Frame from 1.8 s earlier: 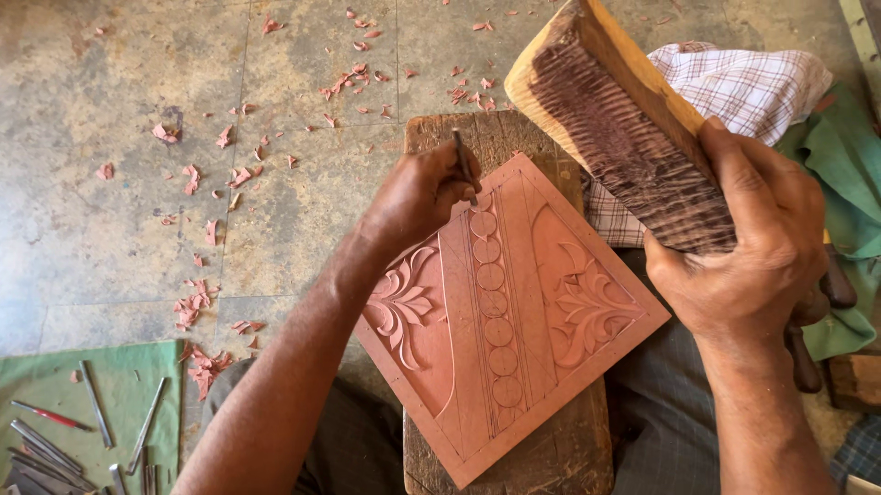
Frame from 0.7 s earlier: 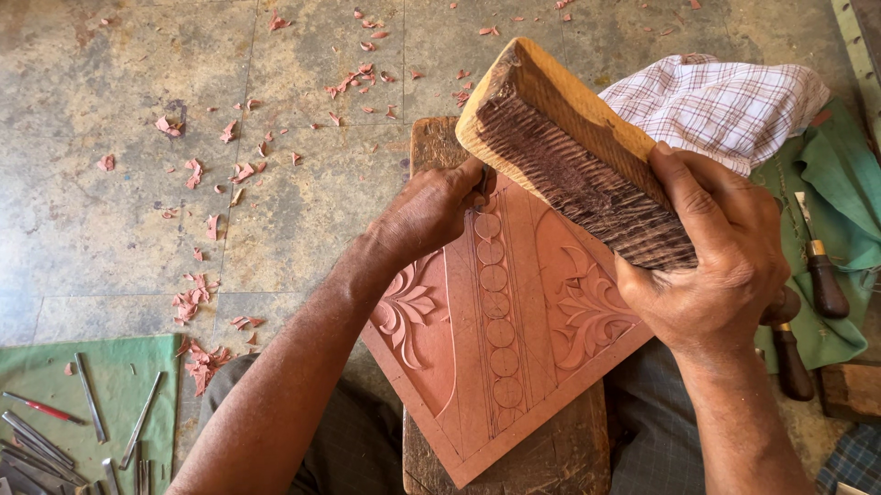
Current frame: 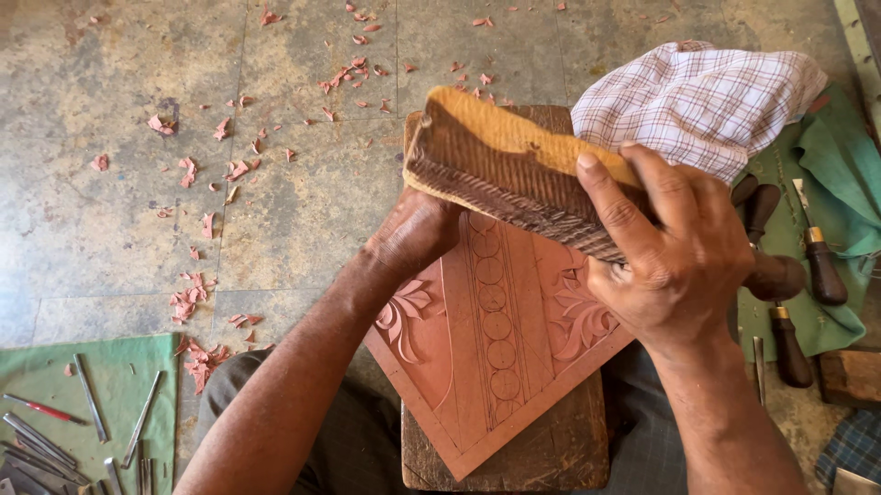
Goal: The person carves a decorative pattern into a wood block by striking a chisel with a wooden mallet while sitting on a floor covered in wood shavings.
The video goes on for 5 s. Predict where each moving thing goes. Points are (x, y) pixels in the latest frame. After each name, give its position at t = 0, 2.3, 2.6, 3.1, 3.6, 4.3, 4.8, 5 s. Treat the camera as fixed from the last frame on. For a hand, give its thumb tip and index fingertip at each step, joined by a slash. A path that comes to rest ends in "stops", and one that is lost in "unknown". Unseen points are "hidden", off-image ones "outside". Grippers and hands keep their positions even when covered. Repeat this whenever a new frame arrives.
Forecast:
wooden mallet: (537, 176) (658, 417) (651, 415) outside outside (693, 392) (630, 364) (637, 367)
thin steel chisel: hidden hidden (285, 226) (325, 340) (511, 377) (546, 382) hidden hidden
carved pink wood panel: (493, 311) (503, 313) (472, 346) stops
worn wooden work board: (502, 298) (483, 304) (462, 327) stops
left hand: (448, 197)/(478, 184) (376, 174)/(372, 193) (295, 239)/(298, 253) (339, 342)/(337, 337) (533, 392)/(522, 379) (545, 396)/(538, 382) (531, 394)/(546, 372) (545, 387)/(543, 371)
right hand: (592, 212)/(594, 159) (628, 491)/(645, 438) (627, 490)/(639, 436) outside outside outside/(797, 446) (666, 422)/(705, 379) (689, 434)/(721, 392)

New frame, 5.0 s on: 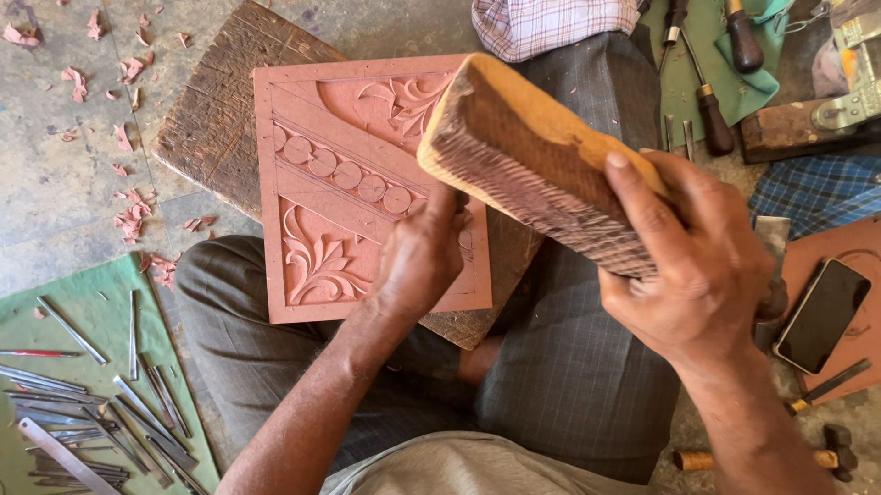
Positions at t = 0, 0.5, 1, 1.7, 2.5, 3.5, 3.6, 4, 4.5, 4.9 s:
wooden mallet: (544, 165) (526, 168) (525, 154) (589, 190) (488, 155) (505, 152) (516, 143) (502, 163) (509, 163) (577, 148)
thin steel chisel: hidden hidden hidden (415, 182) hidden hidden hidden hidden hidden (467, 189)
left hand: (463, 214)/(458, 198) (460, 217)/(464, 191) (460, 217)/(463, 201) (436, 206)/(425, 193) (440, 216)/(436, 195) (444, 206)/(443, 184) (443, 202)/(445, 189) (448, 213)/(461, 195) (448, 211)/(472, 203) (460, 208)/(460, 197)
right hand: (601, 220)/(625, 165) (583, 223)/(590, 165) (580, 224)/(607, 165) (635, 261)/(665, 181) (561, 208)/(559, 155) (577, 203)/(574, 142) (596, 203)/(606, 145) (581, 218)/(574, 165) (580, 230)/(606, 155) (622, 237)/(680, 163)

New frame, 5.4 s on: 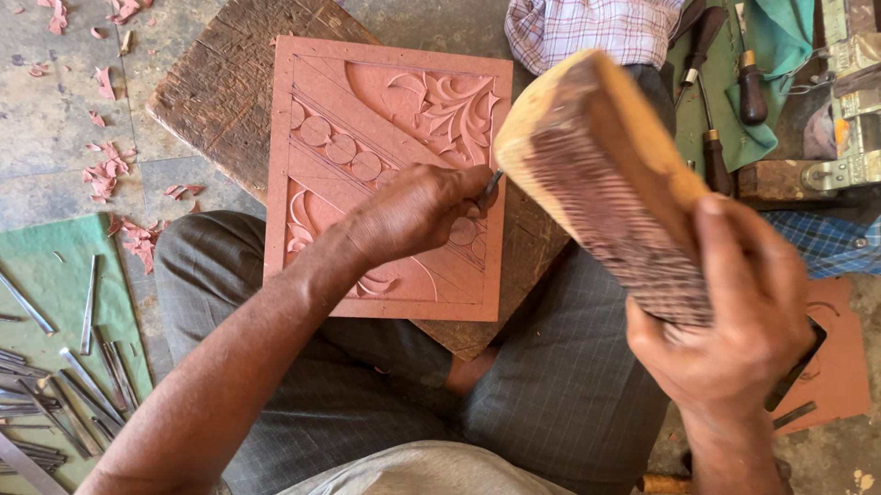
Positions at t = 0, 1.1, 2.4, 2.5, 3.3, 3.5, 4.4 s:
wooden mallet: (613, 186) (612, 210) (741, 231) (597, 239) (629, 235) (693, 248) (681, 256)
thin steel chisel: (489, 188) (497, 209) (519, 225) (493, 234) (515, 233) (503, 160) (414, 163)
left hand: (471, 199)/(484, 196) (482, 223)/(520, 199) (489, 226)/(524, 231) (498, 230)/(521, 238) (497, 230)/(527, 233) (490, 184)/(502, 177) (428, 182)/(417, 172)
right hand: (642, 262)/(717, 207) (628, 295)/(705, 240) (623, 323)/(740, 290) (621, 320)/(693, 275) (646, 309)/(715, 275) (652, 326)/(757, 288) (637, 333)/(719, 268)

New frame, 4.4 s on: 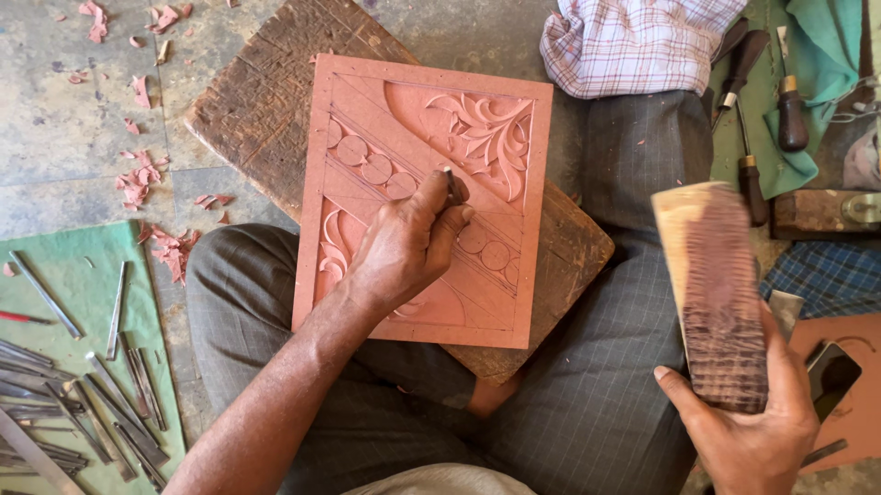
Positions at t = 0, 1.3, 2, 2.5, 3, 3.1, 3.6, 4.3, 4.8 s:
wooden mallet: (713, 292) (544, 174) (569, 186) (575, 186) (586, 191) (597, 196) (612, 212) (688, 223) (658, 235)
thin steel chisel: (453, 188) hidden hidden hidden hidden (498, 210) (515, 219) (526, 217) (525, 225)
left hand: (466, 208)/(455, 198) (468, 210)/(482, 193) (472, 212)/(482, 195) (482, 206)/(502, 193) (475, 209)/(510, 204) (479, 213)/(499, 206) (490, 214)/(527, 211) (490, 223)/(522, 224) (496, 229)/(534, 231)
right hand: (665, 366)/(753, 306) (616, 228)/(625, 177) (620, 255)/(663, 196) (623, 255)/(668, 200) (639, 261)/(670, 210) (644, 276)/(695, 224) (650, 287)/(700, 234) (667, 324)/(772, 293) (644, 319)/(744, 278)

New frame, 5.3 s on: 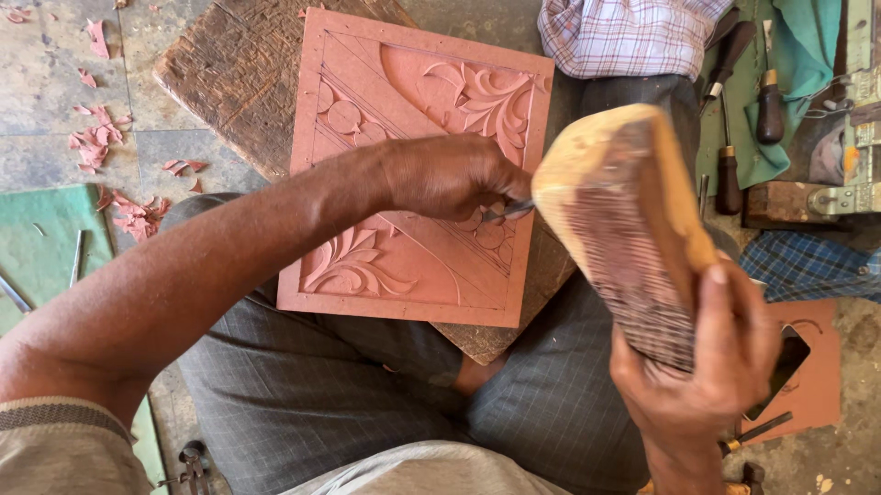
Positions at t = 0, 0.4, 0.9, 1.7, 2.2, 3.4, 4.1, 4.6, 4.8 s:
wooden mallet: (629, 227) (622, 227) (770, 264) (743, 266) (638, 100) (559, 99) (569, 92) (627, 110) (563, 128)
thin steel chisel: (509, 209) (510, 222) (391, 86) (417, 125) (445, 143) hidden (459, 142) (472, 142) (476, 166)
left hand: (495, 210)/(504, 215) (484, 217)/(503, 221) (429, 128)/(420, 104) (434, 162)/(421, 143) (442, 170)/(441, 151) (442, 162)/(445, 143) (447, 167)/(463, 142) (451, 159)/(465, 156) (445, 163)/(489, 153)
right hand: (636, 309)/(720, 271) (632, 294)/(703, 265) (675, 339)/(749, 297) (671, 336)/(722, 294) (625, 216)/(763, 141) (609, 193)/(685, 127) (601, 196)/(672, 130) (629, 210)/(733, 147) (600, 204)/(654, 144)

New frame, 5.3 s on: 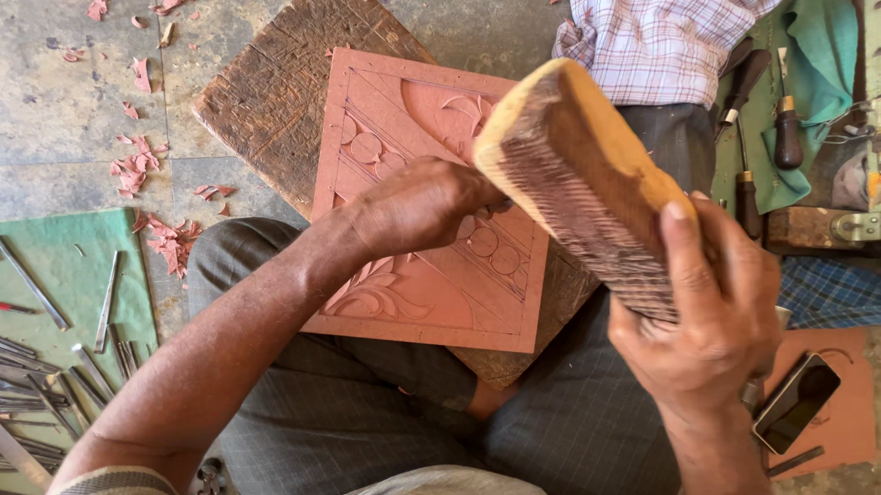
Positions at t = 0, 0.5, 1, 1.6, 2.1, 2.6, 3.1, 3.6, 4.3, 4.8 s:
wooden mallet: (592, 186) (590, 206) (597, 215) (606, 222) (650, 239) (801, 330) (770, 315) (755, 302) (484, 101) (563, 85)
thin steel chisel: (496, 206) (496, 217) (500, 222) (505, 227) (511, 232) (400, 138) (392, 171) (410, 158) (430, 152) (445, 148)
left hand: (472, 203)/(511, 202) (485, 209)/(510, 211) (483, 219)/(500, 222) (485, 215)/(509, 227) (489, 228)/(492, 234) (415, 145)/(404, 127) (424, 186)/(414, 174) (428, 185)/(417, 170) (433, 186)/(439, 158) (440, 183)/(439, 162)
right hand: (631, 260)/(671, 218) (633, 287)/(701, 242) (618, 296)/(697, 260) (628, 298)/(692, 256) (629, 314)/(717, 281) (735, 406)/(766, 371) (721, 426)/(706, 395) (696, 366)/(729, 324) (546, 163)/(580, 88) (595, 201)/(680, 100)

